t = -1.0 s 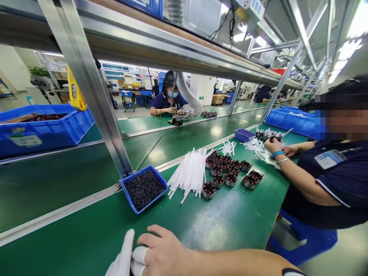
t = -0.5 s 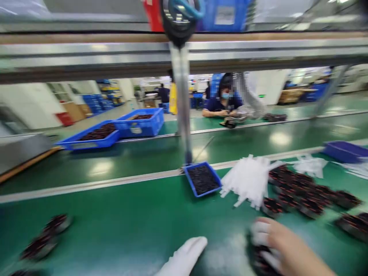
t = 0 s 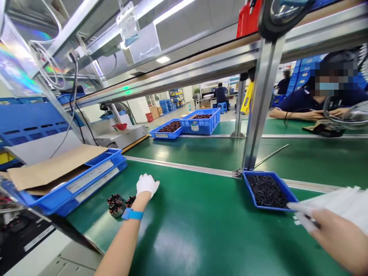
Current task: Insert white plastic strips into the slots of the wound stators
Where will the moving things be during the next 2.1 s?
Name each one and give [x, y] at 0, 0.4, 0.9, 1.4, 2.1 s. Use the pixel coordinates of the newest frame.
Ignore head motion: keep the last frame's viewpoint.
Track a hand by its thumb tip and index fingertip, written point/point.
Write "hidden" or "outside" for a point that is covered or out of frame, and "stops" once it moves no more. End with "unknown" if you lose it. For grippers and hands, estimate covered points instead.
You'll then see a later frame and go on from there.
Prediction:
copper-wound stator: [179, 190] [199, 203] [261, 257] [252, 248] [251, 245]
left hand: [161, 179]/[159, 173] [194, 209]/[197, 209] [257, 246]/[249, 235] [259, 265]/[263, 255] [260, 263]/[263, 256]
right hand: [291, 207]/[281, 200] [270, 192]/[265, 187] [269, 187]/[265, 189] [268, 228]/[263, 224] [264, 234]/[261, 231]

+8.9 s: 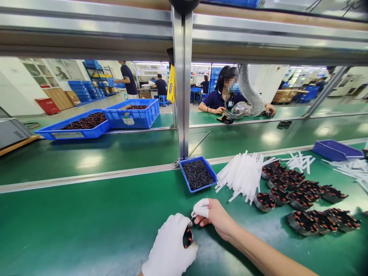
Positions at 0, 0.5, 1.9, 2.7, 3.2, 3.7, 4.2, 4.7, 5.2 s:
copper-wound stator: [186, 237] [186, 238] [185, 238] [187, 237] [187, 235] [190, 234] [184, 231] [195, 237] [295, 229]
left hand: [189, 242]/[191, 235] [189, 242]/[191, 236] [187, 244]/[185, 210] [186, 237]/[179, 204] [189, 246]/[178, 202] [187, 242]/[179, 202] [186, 232]/[175, 203] [196, 249]/[183, 209] outside/[183, 253]
right hand: [193, 209]/[195, 213] [193, 210]/[195, 215] [196, 219]/[198, 222] [183, 227]/[183, 235] [184, 225]/[186, 229] [186, 231]/[188, 235] [183, 228]/[178, 221] [197, 234]/[190, 229] [247, 204]/[236, 197]

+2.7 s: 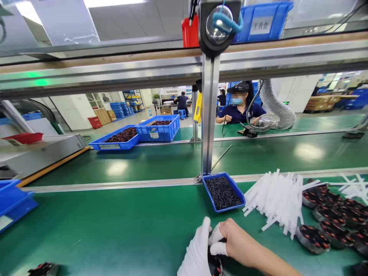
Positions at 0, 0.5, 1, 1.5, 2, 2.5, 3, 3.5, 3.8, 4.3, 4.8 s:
copper-wound stator: [213, 263] [213, 260] [217, 260] [210, 255] [222, 265] outside stops
copper-wound stator: [43, 271] [43, 271] [43, 271] [43, 271] [43, 271] [43, 271] outside [177, 261] [209, 271] [214, 270] [214, 270]
left hand: [213, 263]/[203, 222] [217, 274]/[203, 219] [215, 268]/[204, 220] [212, 256]/[200, 221] outside/[209, 229] outside outside outside/[176, 269] outside/[207, 242] outside/[223, 263] outside/[223, 264]
right hand: [211, 249]/[211, 259] [211, 247]/[214, 252] [214, 254]/[217, 260] [210, 251]/[204, 241] [226, 261]/[218, 253] [287, 236]/[272, 225] [222, 186]/[218, 186] [228, 191]/[223, 189] [228, 243]/[226, 241] [229, 245]/[227, 245] [227, 245]/[226, 246]

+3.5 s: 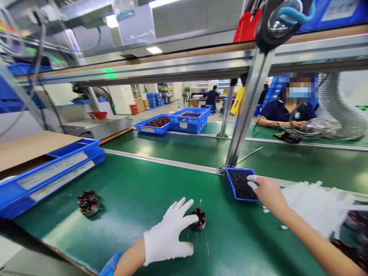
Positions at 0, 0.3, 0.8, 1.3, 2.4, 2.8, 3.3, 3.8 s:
copper-wound stator: [198, 219] [225, 233] [228, 235] stops
left hand: [187, 254]/[198, 222] [229, 242]/[226, 213] [230, 242]/[237, 234] [231, 241]/[237, 234] [231, 241]/[241, 232] [228, 238]/[229, 204] stops
right hand: [251, 183]/[247, 181] [245, 220]/[242, 220] [245, 221]/[243, 223] [244, 220]/[242, 223] [245, 228]/[240, 230] [230, 219]/[231, 226] [234, 223]/[230, 228] [234, 226]/[229, 230]

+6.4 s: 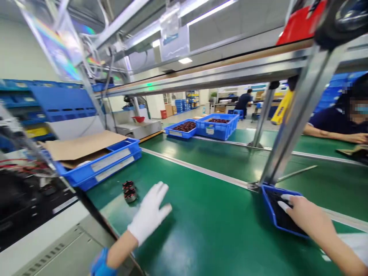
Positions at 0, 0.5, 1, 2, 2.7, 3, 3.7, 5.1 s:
copper-wound stator: [131, 195] [161, 207] [199, 222] [261, 275] [263, 271] [263, 271] [263, 271] [259, 270]
copper-wound stator: [128, 188] [151, 188] [206, 195] stops
left hand: [167, 207]/[166, 189] [156, 191]/[155, 182] [203, 224]/[204, 215] outside outside outside outside outside/[259, 235]

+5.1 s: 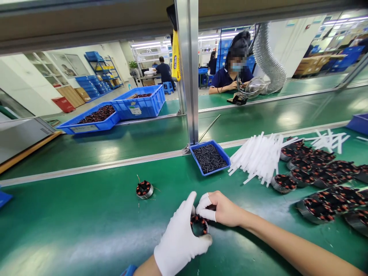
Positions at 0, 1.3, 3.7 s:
copper-wound stator: [198, 225] [200, 229] outside
right hand: [201, 215]/[202, 220] [206, 210]/[204, 211] [218, 159]/[218, 158]

